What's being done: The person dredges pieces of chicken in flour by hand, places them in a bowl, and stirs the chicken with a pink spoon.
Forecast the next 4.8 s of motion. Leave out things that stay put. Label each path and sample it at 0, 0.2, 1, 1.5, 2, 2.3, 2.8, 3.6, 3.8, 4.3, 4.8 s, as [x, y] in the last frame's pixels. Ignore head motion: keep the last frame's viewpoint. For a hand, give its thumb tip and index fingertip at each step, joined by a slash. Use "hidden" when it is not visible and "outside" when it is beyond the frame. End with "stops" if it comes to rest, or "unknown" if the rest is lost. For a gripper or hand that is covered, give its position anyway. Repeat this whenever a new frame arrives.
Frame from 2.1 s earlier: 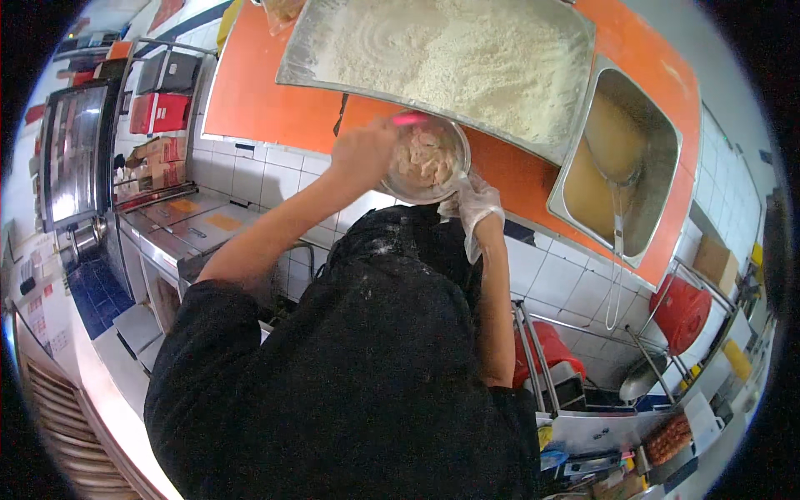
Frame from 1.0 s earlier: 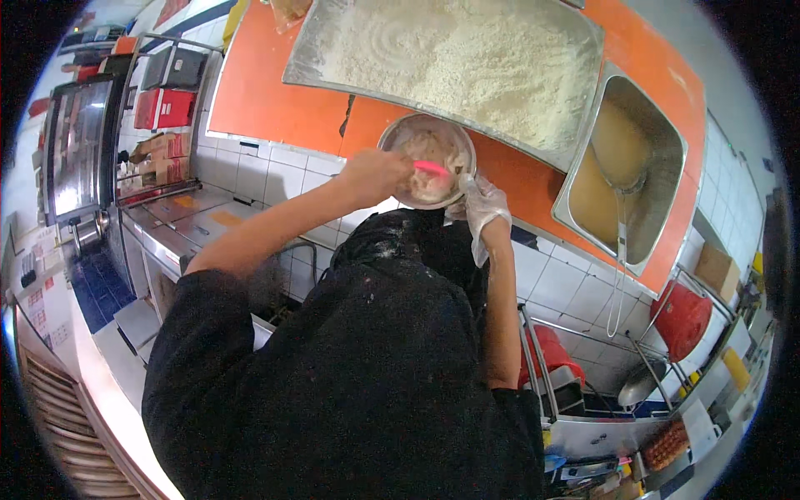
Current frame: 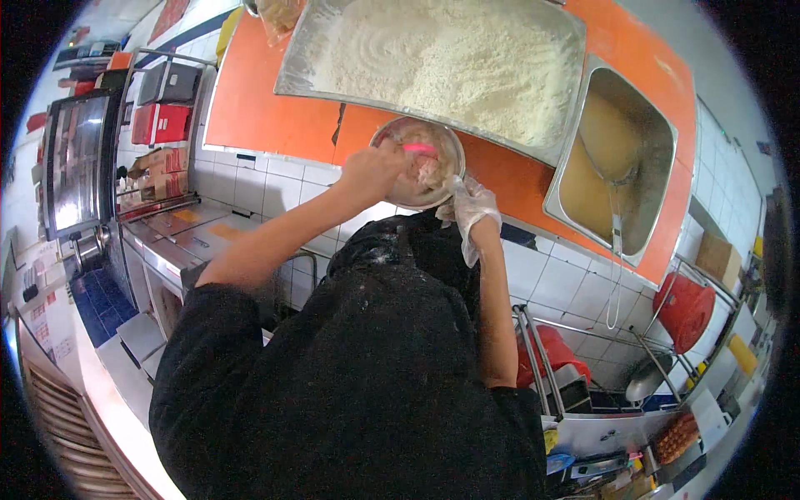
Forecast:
pink plastic spoon: [418, 149] [399, 136] [412, 128] [412, 159] [405, 178] [399, 144] [417, 165] [387, 147] [404, 133] [425, 151] [412, 134]
left hand: [385, 169]/[385, 167] [384, 153]/[380, 151] [389, 148]/[389, 147] [381, 171]/[386, 163] [379, 174]/[381, 170] [389, 154]/[387, 155] [405, 172]/[401, 174] [357, 154]/[360, 144] [380, 152]/[385, 140] [398, 160]/[394, 160] [388, 149]/[391, 144]
right hand: [454, 175]/[447, 181] [453, 173]/[447, 177] [452, 174]/[445, 178] [454, 174]/[447, 176] [458, 176]/[453, 176] [456, 173]/[449, 176] [458, 173]/[449, 176] [474, 185]/[468, 185] [457, 179]/[457, 182] [452, 175]/[448, 181] [449, 174]/[444, 179]

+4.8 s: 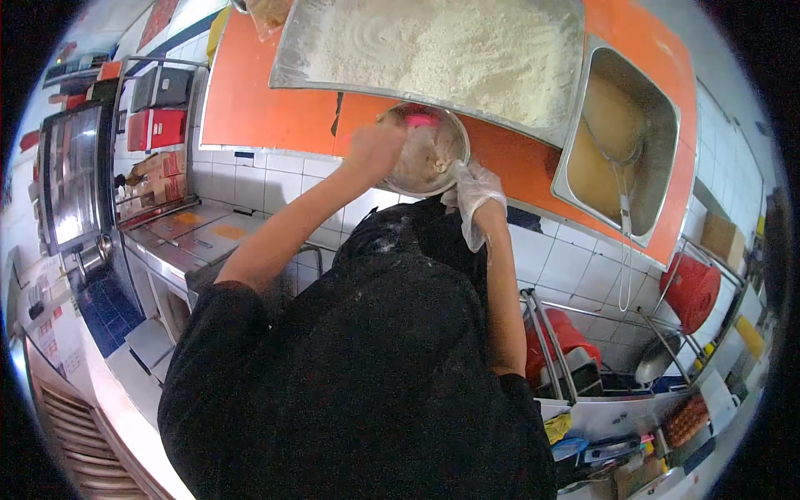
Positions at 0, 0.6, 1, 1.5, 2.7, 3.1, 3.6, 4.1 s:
pink plastic spoon: [419, 121] [412, 119] [421, 157] [430, 166] [416, 168] [431, 143] [416, 129] [430, 150]
left hand: [395, 137]/[397, 132] [390, 142]/[390, 141] [395, 161]/[394, 157] [398, 165]/[397, 163] [386, 166]/[387, 163] [399, 151]/[397, 150] [400, 156]/[406, 143] [403, 166]/[410, 159]

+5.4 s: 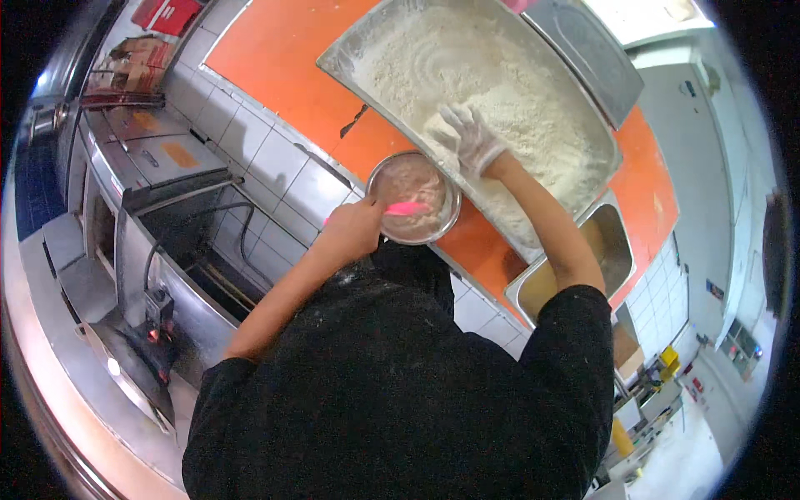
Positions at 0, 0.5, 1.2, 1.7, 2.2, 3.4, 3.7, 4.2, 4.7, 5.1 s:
round steel bowl: [414, 197] [414, 197] [415, 209] [417, 207] [420, 207] [423, 226] [460, 218] [512, 204] [549, 186] [560, 174]
pink plastic spoon: [404, 207] [425, 198] [419, 203] [420, 212] [420, 205] [408, 199] [449, 218] [496, 205] [521, 183] [531, 156]
battered raw chicken pieces: [416, 197] [416, 197] [428, 213] [429, 217] [432, 219] [426, 230] [466, 231] [524, 215] [554, 200] [565, 173]
left hand: [374, 218]/[376, 207] [395, 206]/[392, 199] [398, 222]/[392, 217] [404, 226]/[397, 222] [398, 218]/[391, 214] [377, 216]/[375, 202] [409, 240]/[405, 232] [482, 208]/[470, 213] [521, 179]/[507, 189] [533, 152]/[519, 163]
right hand: [453, 147]/[442, 118] [503, 133]/[511, 104] [447, 227]/[443, 239] [449, 229]/[447, 235] [452, 226]/[446, 234] [446, 256]/[443, 268] [478, 263]/[463, 267] [524, 249]/[512, 258] [561, 229]/[546, 241] [573, 216]/[558, 223]

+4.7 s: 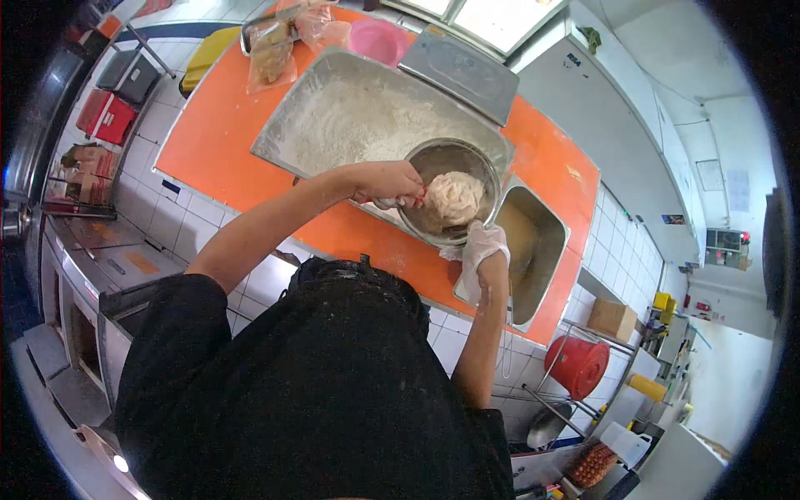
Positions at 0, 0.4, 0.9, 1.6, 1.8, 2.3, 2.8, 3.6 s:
round steel bowl: [449, 191] [456, 180] [475, 171] [487, 165] [486, 160] [479, 162] [470, 164] [464, 153]
pink plastic spoon: [422, 196] [421, 172] [386, 145] [366, 132] [363, 142] [360, 139] [394, 123] [437, 155]
battered raw chicken pieces: [454, 197] [453, 174] [421, 145] [437, 166] [432, 165] [428, 165] [418, 164] [408, 165]
left hand: [421, 193]/[414, 205] [421, 168]/[415, 182] [391, 141]/[383, 156] [342, 137]/[344, 135] [337, 140]/[339, 134] [335, 144]/[338, 137] [361, 121]/[367, 113] [419, 132]/[416, 131]
right hand: [475, 221]/[468, 238] [481, 208]/[474, 220] [493, 200]/[492, 208] [498, 195]/[502, 198] [497, 193]/[500, 191] [492, 194]/[495, 197] [485, 196]/[486, 202] [473, 183]/[477, 188]

